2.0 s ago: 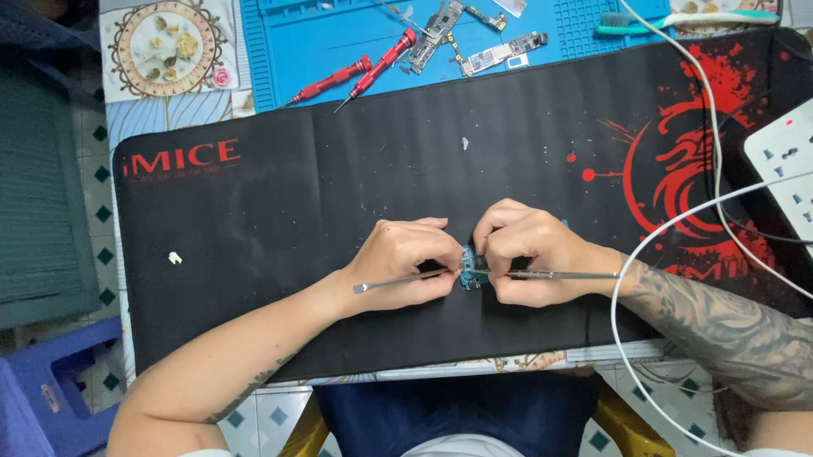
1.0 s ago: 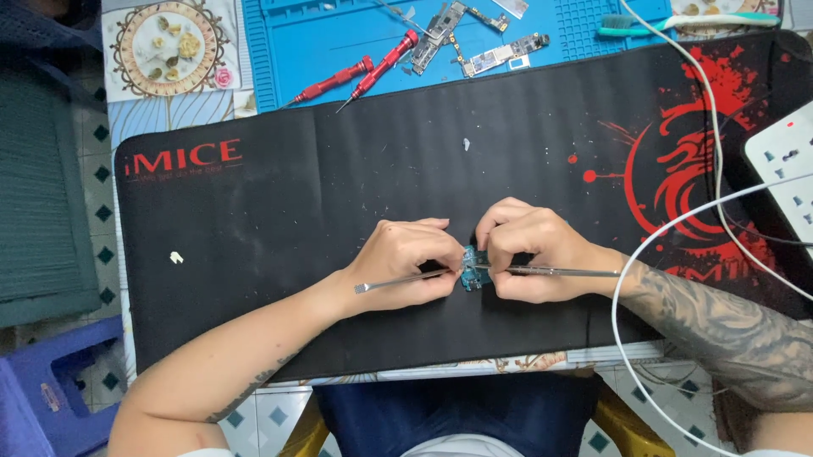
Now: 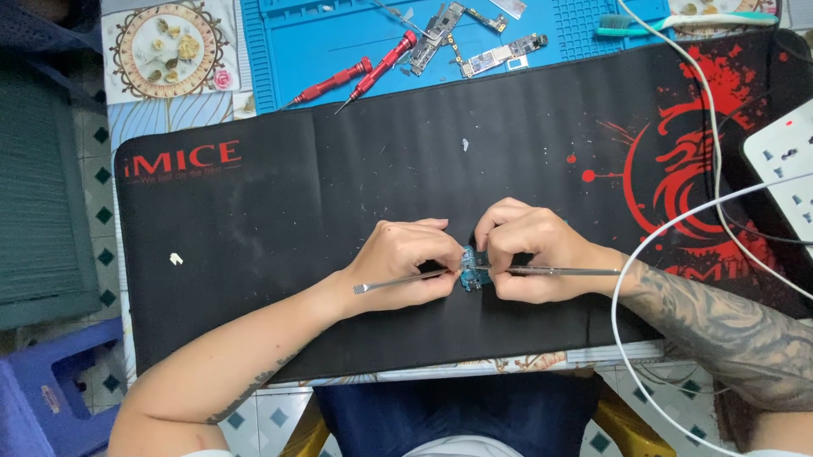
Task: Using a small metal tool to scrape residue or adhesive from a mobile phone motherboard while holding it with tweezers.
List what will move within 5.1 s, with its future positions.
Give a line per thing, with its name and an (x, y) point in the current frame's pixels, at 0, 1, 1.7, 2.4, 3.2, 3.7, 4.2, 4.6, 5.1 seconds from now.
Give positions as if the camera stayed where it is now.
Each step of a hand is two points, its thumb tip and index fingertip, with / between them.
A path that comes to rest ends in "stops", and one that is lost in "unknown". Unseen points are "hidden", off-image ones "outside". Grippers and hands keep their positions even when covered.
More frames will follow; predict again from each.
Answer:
blue phone motherboard: (474, 267) (474, 266) (475, 266) (476, 267) (478, 267) (471, 279) (464, 260) (465, 267) (459, 253)
flat-ended metal scraper: (405, 279) (405, 279) (406, 278) (405, 277) (404, 274) (412, 281) (432, 319) (390, 293) (396, 255)
metal tweezers: (550, 270) (551, 273) (552, 271) (552, 272) (558, 262) (551, 275) (542, 262) (542, 257) (528, 272)
left hand: (454, 267)/(457, 273) (454, 268)/(454, 274) (454, 267)/(455, 273) (454, 268)/(454, 274) (453, 265)/(451, 274) (442, 283)/(451, 284) (457, 325)/(465, 326) (451, 290)/(456, 294) (446, 247)/(448, 245)
right hand: (492, 270)/(504, 283) (492, 273)/(504, 286) (493, 271)/(506, 284) (492, 273)/(506, 284) (496, 269)/(511, 279) (506, 297)/(512, 254) (502, 256)/(509, 236) (504, 249)/(506, 233) (489, 268)/(485, 255)

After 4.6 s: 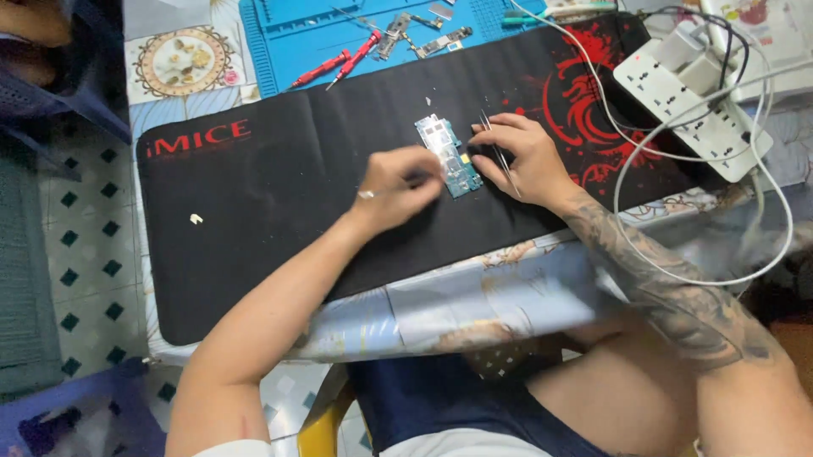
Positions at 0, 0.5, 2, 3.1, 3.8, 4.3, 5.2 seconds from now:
blue phone motherboard: (447, 155) (441, 147) (435, 134) stops
flat-ended metal scraper: (394, 189) (394, 163) stops
metal tweezers: (500, 154) (493, 161) (495, 134) stops
left hand: (439, 181)/(444, 175) (431, 153)/(432, 146) (425, 152)/(429, 151) stops
right hand: (472, 155)/(472, 141) (464, 168)/(460, 154) (458, 142)/(461, 147) stops

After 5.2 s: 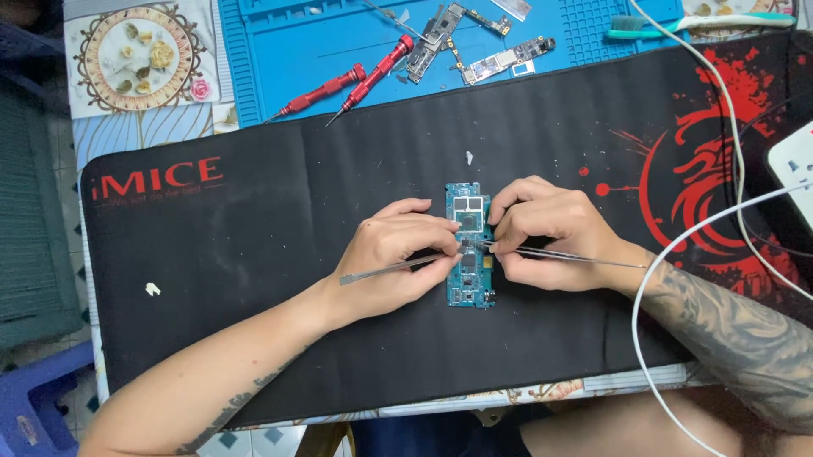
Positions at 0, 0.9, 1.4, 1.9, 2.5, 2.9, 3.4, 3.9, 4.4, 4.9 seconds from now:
right hand: (501, 245)/(501, 259) (496, 241)/(494, 246) (493, 249)/(492, 252) (492, 249)/(486, 251) (493, 252)/(490, 254) (495, 252)/(497, 258) (499, 256)/(499, 264) stops

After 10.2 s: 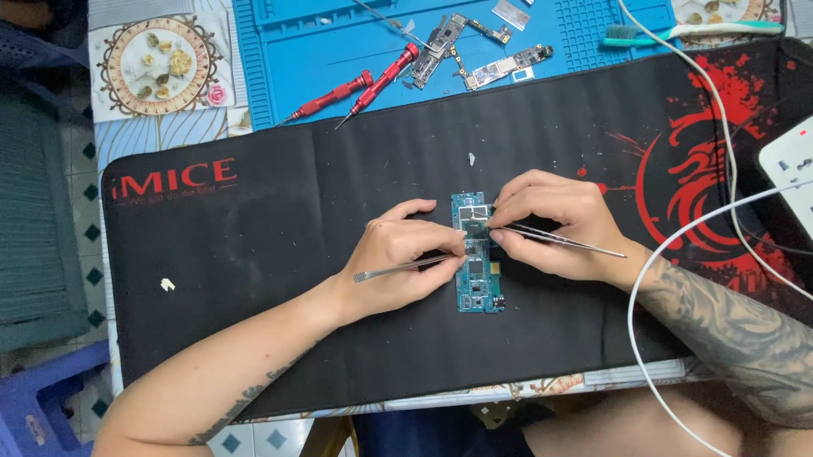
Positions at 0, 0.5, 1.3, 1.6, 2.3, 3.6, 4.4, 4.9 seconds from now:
right hand: (495, 227)/(490, 226) (495, 229)/(488, 225) (496, 230)/(493, 229) (503, 252)/(513, 262) stops

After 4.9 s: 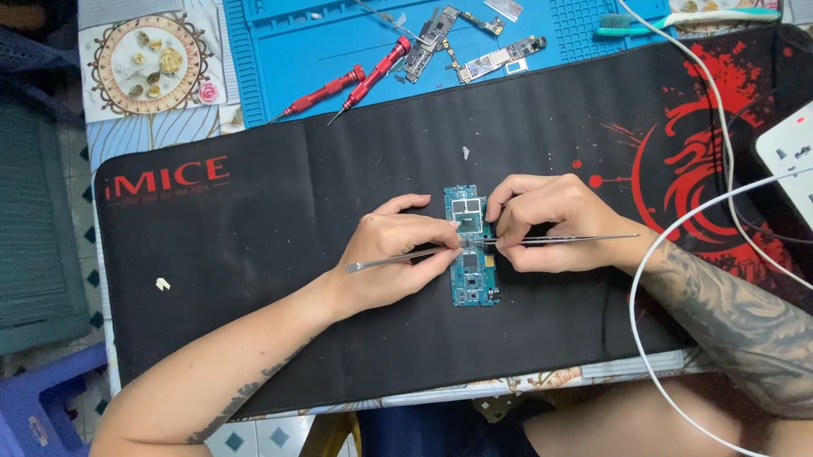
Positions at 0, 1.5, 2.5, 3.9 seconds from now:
metal tweezers: (558, 239) (553, 252) stops
right hand: (499, 246)/(505, 255) (494, 257)/(500, 266) (494, 262)/(502, 272) (495, 263)/(503, 273)

